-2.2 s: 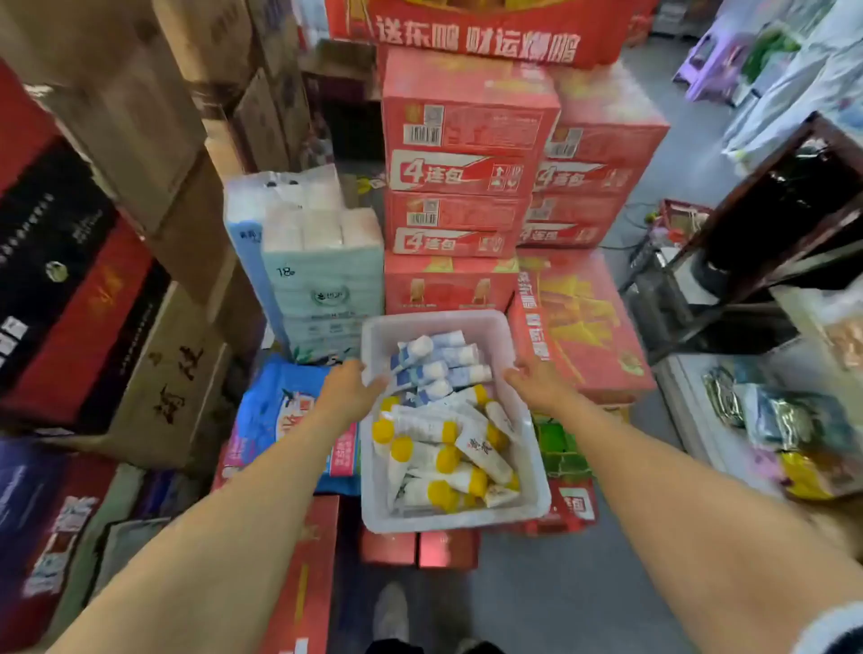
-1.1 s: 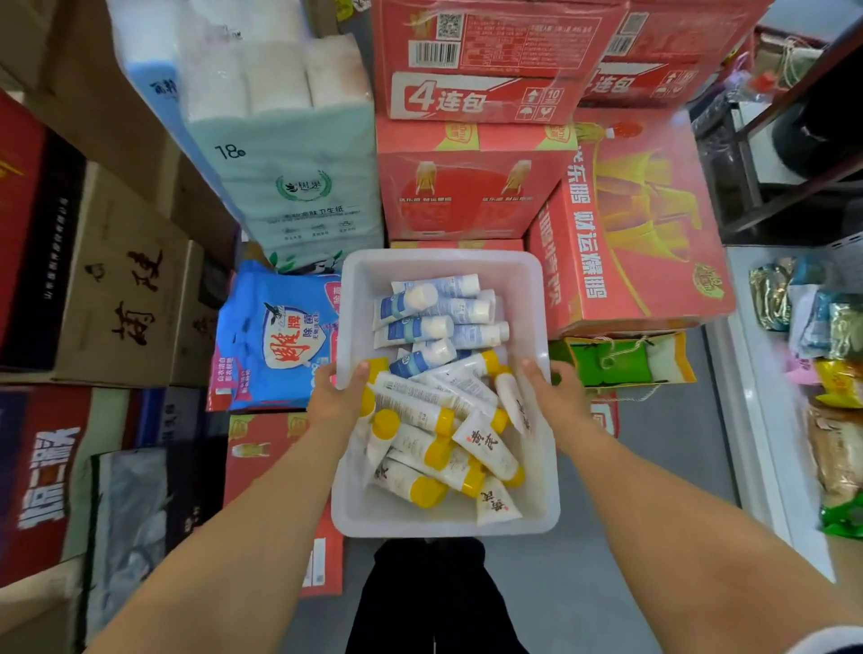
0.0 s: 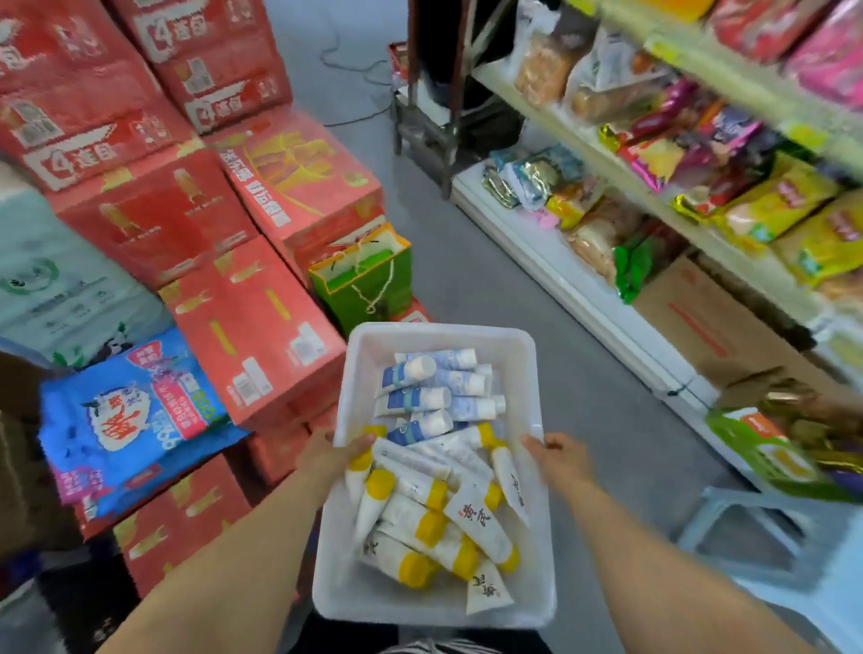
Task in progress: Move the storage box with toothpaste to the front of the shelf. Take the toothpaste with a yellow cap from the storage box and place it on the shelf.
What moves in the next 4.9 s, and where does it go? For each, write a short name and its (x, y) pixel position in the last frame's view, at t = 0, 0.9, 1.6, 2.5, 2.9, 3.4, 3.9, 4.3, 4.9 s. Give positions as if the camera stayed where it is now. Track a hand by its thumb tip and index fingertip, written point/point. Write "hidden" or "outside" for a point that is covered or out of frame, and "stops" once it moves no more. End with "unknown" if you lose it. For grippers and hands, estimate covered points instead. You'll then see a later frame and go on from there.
white plastic storage box: (437, 472) (806, 633) outside (813, 597) (814, 585) (820, 584) (837, 583) stops
white toothpaste tube with yellow cap: (374, 503) (374, 503) (374, 503) (374, 503) (374, 503) (374, 503) (374, 503) (374, 503) outside
white toothpaste tube with yellow cap: (480, 526) (480, 526) (480, 526) (480, 526) (480, 526) (480, 526) (480, 526) outside outside
left hand: (377, 437)/(348, 444) outside outside outside outside outside outside outside outside
right hand: (521, 437)/(533, 453) outside outside outside outside outside outside outside outside

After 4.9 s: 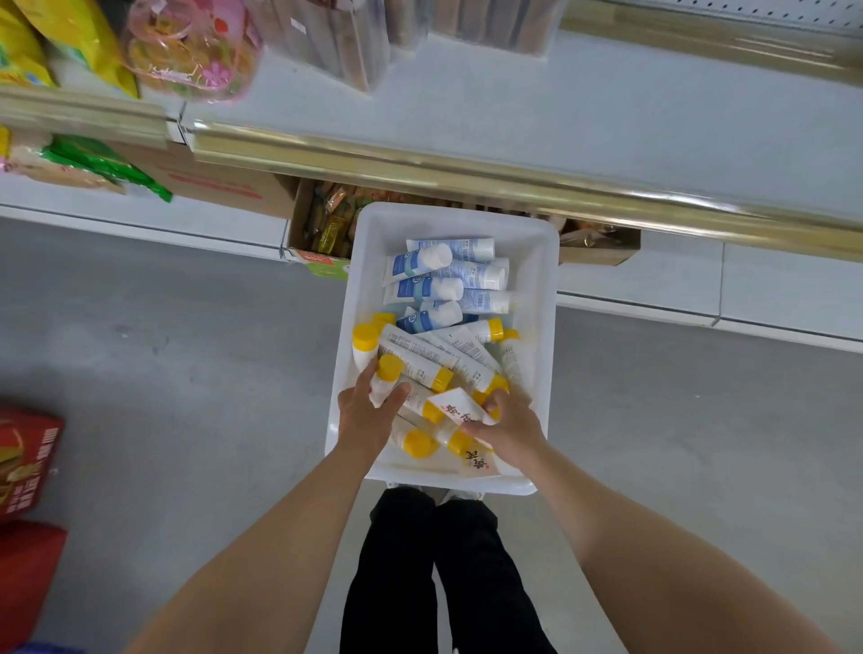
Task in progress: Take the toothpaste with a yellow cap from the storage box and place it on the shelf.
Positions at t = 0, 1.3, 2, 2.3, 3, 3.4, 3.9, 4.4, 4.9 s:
white toothpaste tube with yellow cap: (384, 380) (410, 300) hidden hidden hidden hidden hidden hidden hidden
white toothpaste tube with yellow cap: (462, 409) (558, 304) hidden hidden hidden hidden hidden hidden hidden
left hand: (403, 378)/(376, 356) (451, 313)/(444, 300) unknown
right hand: (463, 425)/(485, 412) (534, 309)/(523, 313) unknown

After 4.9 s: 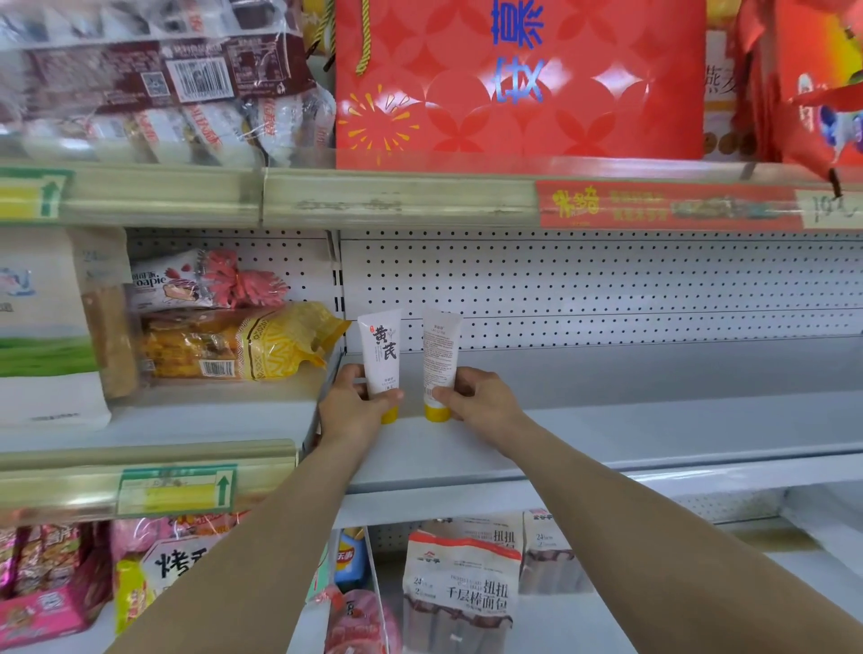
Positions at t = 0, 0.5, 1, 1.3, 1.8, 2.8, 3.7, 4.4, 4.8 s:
white toothpaste tube with yellow cap: hidden hidden hidden hidden hidden hidden outside outside (491, 481)
white toothpaste tube with yellow cap: hidden hidden hidden hidden hidden outside outside outside (798, 493)
left hand: (401, 394)/(375, 376) (461, 419)/(390, 364) (840, 577)/(733, 495) outside/(753, 593) outside outside outside outside (493, 493)/(452, 478)
right hand: (433, 391)/(436, 380) (545, 410)/(556, 354) outside outside outside outside outside outside (672, 487)/(644, 450)

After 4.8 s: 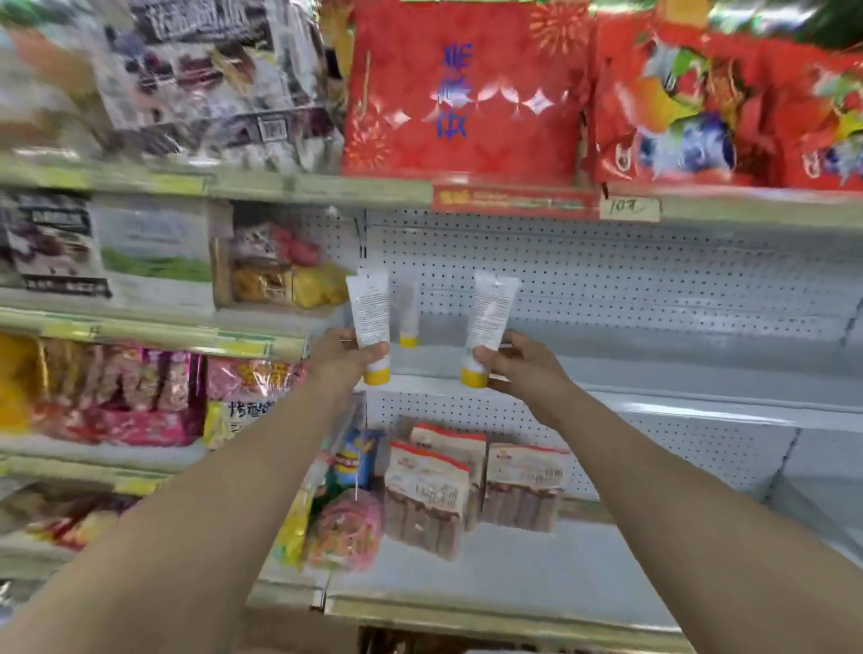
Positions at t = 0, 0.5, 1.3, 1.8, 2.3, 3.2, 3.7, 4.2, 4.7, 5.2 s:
white toothpaste tube with yellow cap: (371, 325) (362, 320) (368, 316) (364, 316) (353, 319) stops
white toothpaste tube with yellow cap: (487, 328) (426, 320) (415, 321) (410, 320) stops
left hand: (388, 349)/(372, 343) (366, 332)/(350, 327) (369, 331)/(358, 323) (369, 337)/(347, 328) (471, 360)/(441, 315) (577, 599)/(544, 584) outside outside outside (596, 649)/(595, 643)
right hand: (476, 351)/(480, 341) (409, 330)/(421, 324) (400, 334)/(413, 327) (403, 335)/(430, 322) (524, 367)/(534, 320) (623, 591)/(631, 566) outside outside outside (657, 650)/(644, 641)

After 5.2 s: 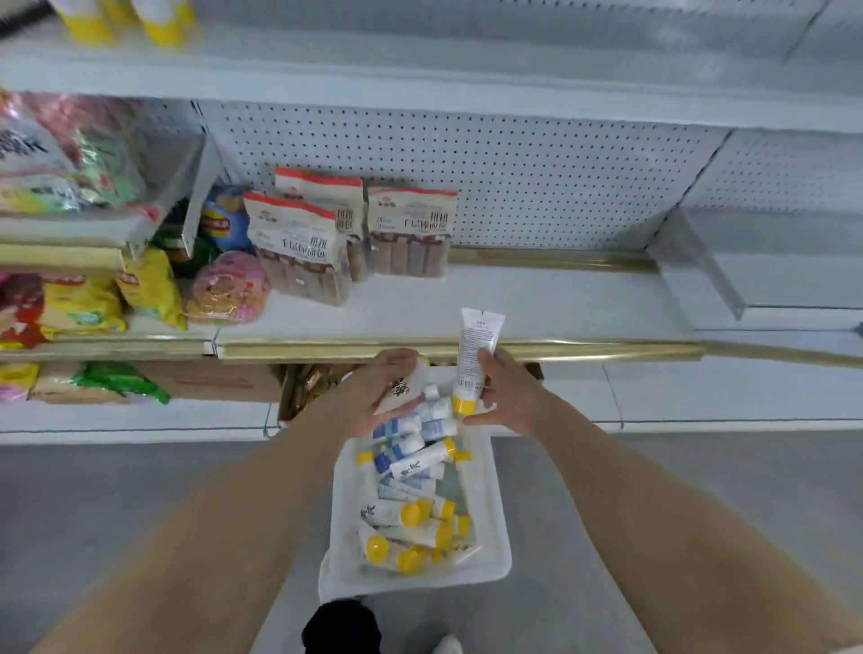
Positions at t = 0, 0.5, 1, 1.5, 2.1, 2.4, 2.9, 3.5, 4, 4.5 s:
white toothpaste tube with yellow cap: (402, 386) (480, 223) (355, 153) outside outside outside outside outside outside outside
white toothpaste tube with yellow cap: (475, 360) (513, 182) (478, 136) outside outside outside outside outside stops
left hand: (414, 362)/(417, 358) (447, 254)/(452, 207) (376, 169)/(371, 186) outside outside outside outside outside outside (369, 33)/outside
right hand: (474, 357)/(469, 352) (512, 188)/(493, 191) (484, 124)/(465, 130) outside outside outside outside outside outside (449, 56)/outside

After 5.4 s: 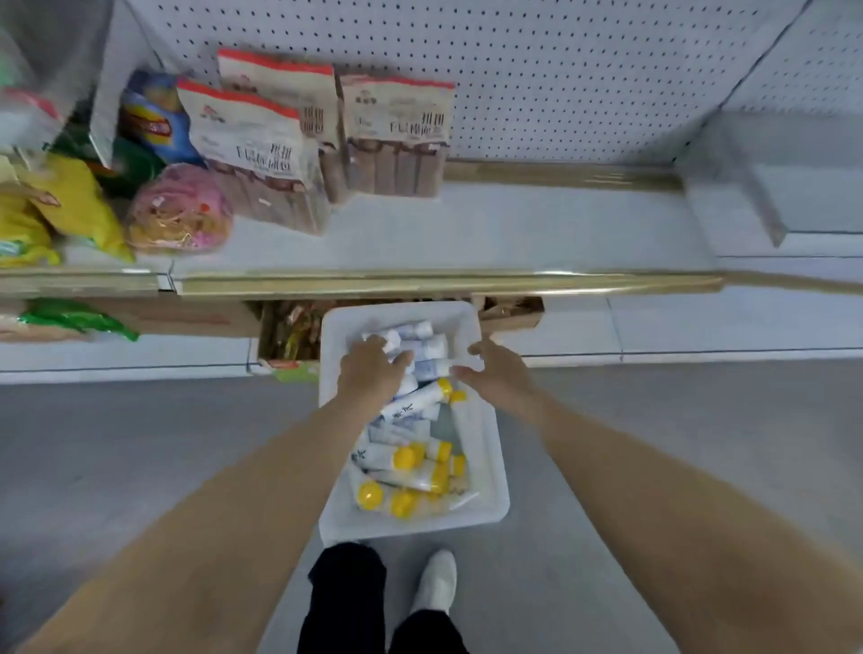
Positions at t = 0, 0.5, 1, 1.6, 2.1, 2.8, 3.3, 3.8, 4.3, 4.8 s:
white toothpaste tube with yellow cap: (384, 457) (390, 447) (372, 468) (368, 384) outside outside outside outside outside outside
white toothpaste tube with yellow cap: hidden (414, 430) (415, 442) (449, 370) outside outside outside outside outside outside
left hand: (408, 351)/(384, 348) (404, 434)/(395, 441) (393, 448)/(377, 462) (388, 399)/(366, 395) (251, 56)/outside outside outside outside outside outside
right hand: (450, 367)/(471, 353) (424, 438)/(438, 434) (415, 448)/(433, 462) (442, 384)/(435, 381) (388, 35)/outside outside outside outside outside outside

